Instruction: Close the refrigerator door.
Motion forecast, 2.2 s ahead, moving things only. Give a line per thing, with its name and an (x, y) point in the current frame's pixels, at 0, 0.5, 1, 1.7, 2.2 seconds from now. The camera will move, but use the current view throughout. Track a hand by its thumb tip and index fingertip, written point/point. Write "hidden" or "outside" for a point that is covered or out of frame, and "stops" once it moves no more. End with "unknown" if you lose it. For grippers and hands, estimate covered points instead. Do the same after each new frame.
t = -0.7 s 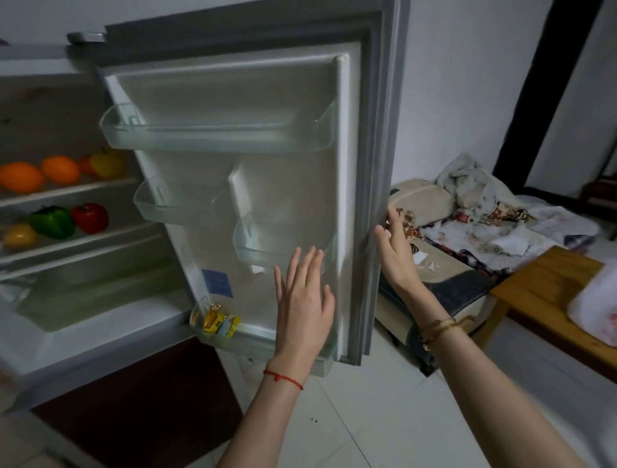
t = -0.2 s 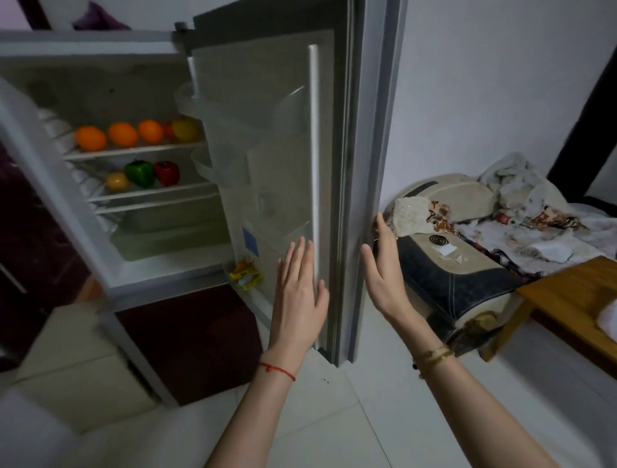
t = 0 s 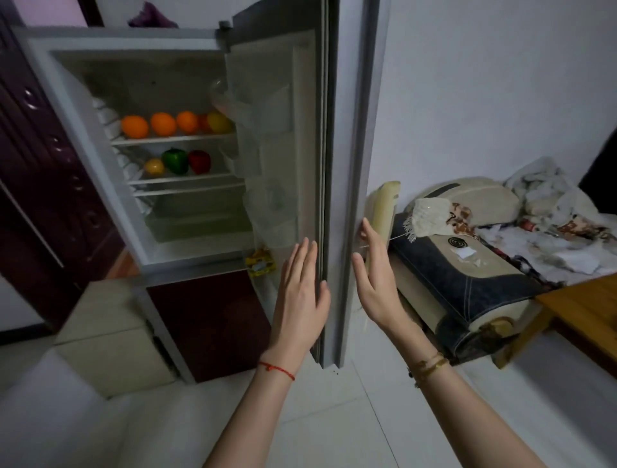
dark red refrigerator door: (299, 178) (181, 191) (123, 168) (128, 139) (140, 133)
left hand: (322, 279)/(311, 239) (209, 297)/(198, 258) (90, 275)/(73, 240) (56, 228)/(38, 198) (72, 203)/(62, 177)
right hand: (354, 251)/(364, 221) (217, 269)/(214, 235) (96, 250)/(92, 214) (78, 210)/(73, 177) (91, 194)/(86, 162)

